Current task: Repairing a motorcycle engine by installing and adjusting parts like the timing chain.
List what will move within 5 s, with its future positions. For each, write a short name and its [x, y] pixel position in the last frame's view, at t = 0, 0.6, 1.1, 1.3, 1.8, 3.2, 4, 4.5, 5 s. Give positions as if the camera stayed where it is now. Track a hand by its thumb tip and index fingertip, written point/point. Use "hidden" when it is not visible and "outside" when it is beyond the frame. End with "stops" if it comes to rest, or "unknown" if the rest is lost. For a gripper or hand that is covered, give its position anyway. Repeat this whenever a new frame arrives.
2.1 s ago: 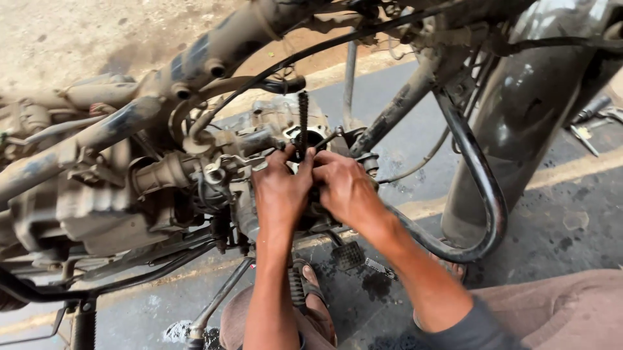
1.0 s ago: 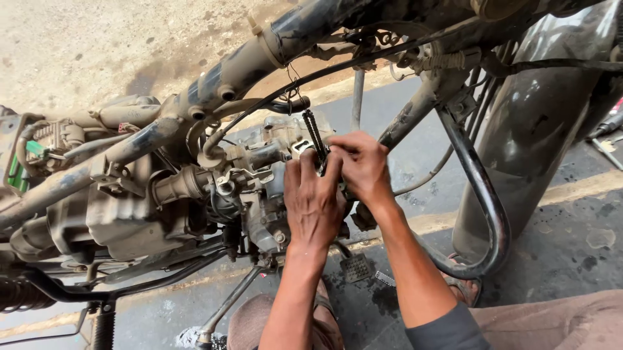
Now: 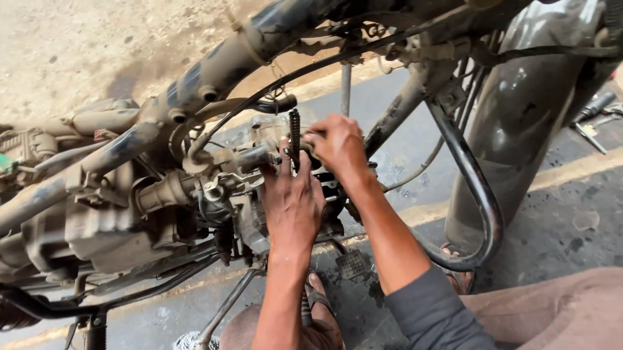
olive-green rag: hidden hidden hidden hidden hidden hidden [374, 280] [442, 290] [514, 300]
left hand: [310, 179]/[301, 144] [300, 179]/[306, 137] [296, 174]/[300, 132] [296, 175]/[298, 133] [293, 180]/[299, 135] [298, 177]/[301, 136] [303, 173]/[302, 143] [299, 174]/[305, 142] [299, 176]/[304, 143]
right hand: [307, 136]/[309, 131] [308, 130]/[313, 127] [312, 133]/[315, 127] [321, 147]/[325, 141] [318, 147]/[327, 140] [336, 181]/[316, 165] [401, 305]/[410, 316] unknown

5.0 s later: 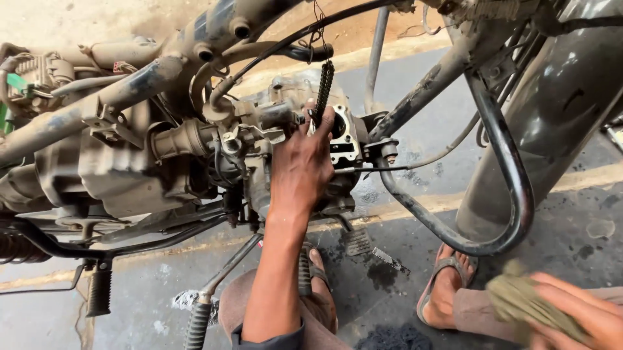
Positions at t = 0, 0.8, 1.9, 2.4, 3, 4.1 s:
olive-green rag: [526, 301] [435, 163] [346, 102] hidden hidden [353, 104]
left hand: [321, 147]/[330, 111] [318, 150]/[329, 113] [324, 153]/[339, 111] [324, 159]/[339, 118] [331, 156]/[340, 121] [332, 142]/[334, 123]
right hand: [540, 326]/[538, 285] [438, 134]/[412, 130] [347, 142]/[337, 133] [338, 126]/[335, 122] [337, 132]/[337, 125] [427, 347]/[428, 328]

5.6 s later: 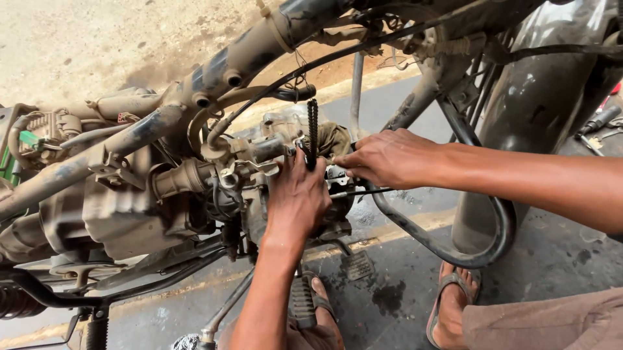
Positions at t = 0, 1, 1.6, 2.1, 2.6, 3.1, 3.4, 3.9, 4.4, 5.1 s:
right hand: [351, 178]/[339, 164] [364, 166]/[338, 157] [361, 170]/[338, 158] [357, 170]/[329, 160] [355, 172]/[331, 159] [357, 171]/[335, 160] [358, 171]/[334, 159] [356, 171]/[331, 158] stops

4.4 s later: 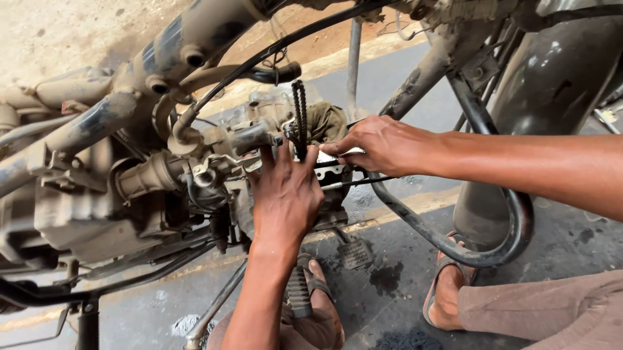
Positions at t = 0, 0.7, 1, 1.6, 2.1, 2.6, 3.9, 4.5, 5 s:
black-handled scraper blade: [328, 154] [329, 153] [328, 153] [335, 149] [331, 149] [335, 149] hidden [378, 184] [350, 179]
left hand: [312, 176]/[311, 146] [314, 175]/[314, 144] [312, 176]/[313, 145] [313, 174]/[315, 144] [312, 176]/[313, 146] [312, 173]/[313, 144] [314, 173]/[312, 144] [343, 152]/[351, 126] [309, 157]/[308, 151]
right hand: [347, 161]/[320, 147] [346, 164]/[323, 146] [340, 166]/[319, 148] [347, 163]/[328, 146] [344, 162]/[325, 145] [348, 159]/[327, 144] [378, 132]/[351, 115] [381, 201]/[373, 179] [356, 191]/[354, 169]

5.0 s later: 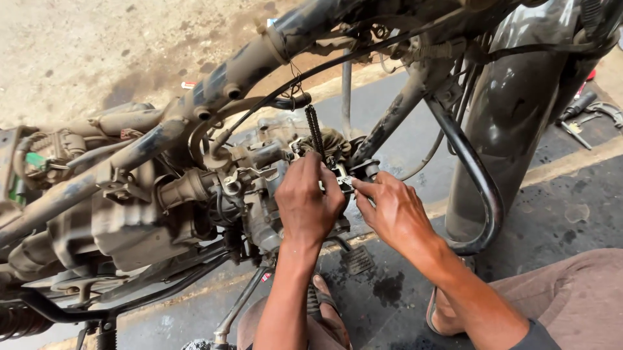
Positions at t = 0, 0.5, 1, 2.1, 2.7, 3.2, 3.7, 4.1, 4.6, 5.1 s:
black-handled scraper blade: [353, 186] [353, 182] [349, 175] [348, 175] [357, 177] [348, 187] [346, 182] [352, 168] [378, 207] [377, 235]
left hand: [320, 167]/[319, 162] [354, 214]/[344, 224] [358, 228]/[349, 237] [355, 228]/[345, 237] [346, 225]/[337, 235] [350, 227]/[340, 237] [350, 228]/[339, 237] [347, 225]/[338, 236] [341, 224]/[331, 234] [337, 221]/[329, 233]
right hand: [359, 196]/[356, 177] [357, 190]/[353, 173] [355, 184]/[352, 169] [350, 179]/[347, 165] [362, 183]/[360, 171] [352, 193]/[351, 180] [351, 192]/[350, 179] [356, 175]/[355, 165] [388, 211]/[370, 208] [387, 230]/[370, 227]

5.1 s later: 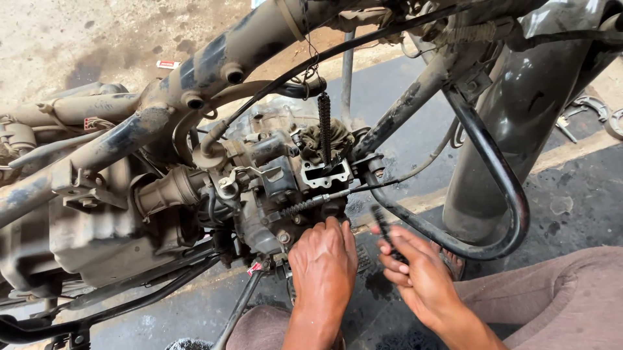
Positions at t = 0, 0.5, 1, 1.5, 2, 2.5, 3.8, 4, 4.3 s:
black-handled scraper blade: [386, 236] [373, 201] [359, 166] [351, 155] [350, 155] [348, 158] [347, 168] stops
left hand: [346, 224]/[337, 236] [341, 214]/[334, 217] [341, 209]/[333, 220] [339, 207]/[332, 218] [337, 206]/[330, 218] [335, 205]/[327, 218] [340, 213]/[332, 228] [334, 215]/[325, 232] [333, 215]/[325, 233]
right hand: [397, 231]/[378, 227] [423, 223]/[409, 208] [376, 169]/[372, 156] [359, 137]/[350, 140] [347, 141]/[342, 150] [355, 144]/[337, 152] [347, 166]/[346, 149] [351, 163]/[356, 153] [351, 165]/[355, 152]

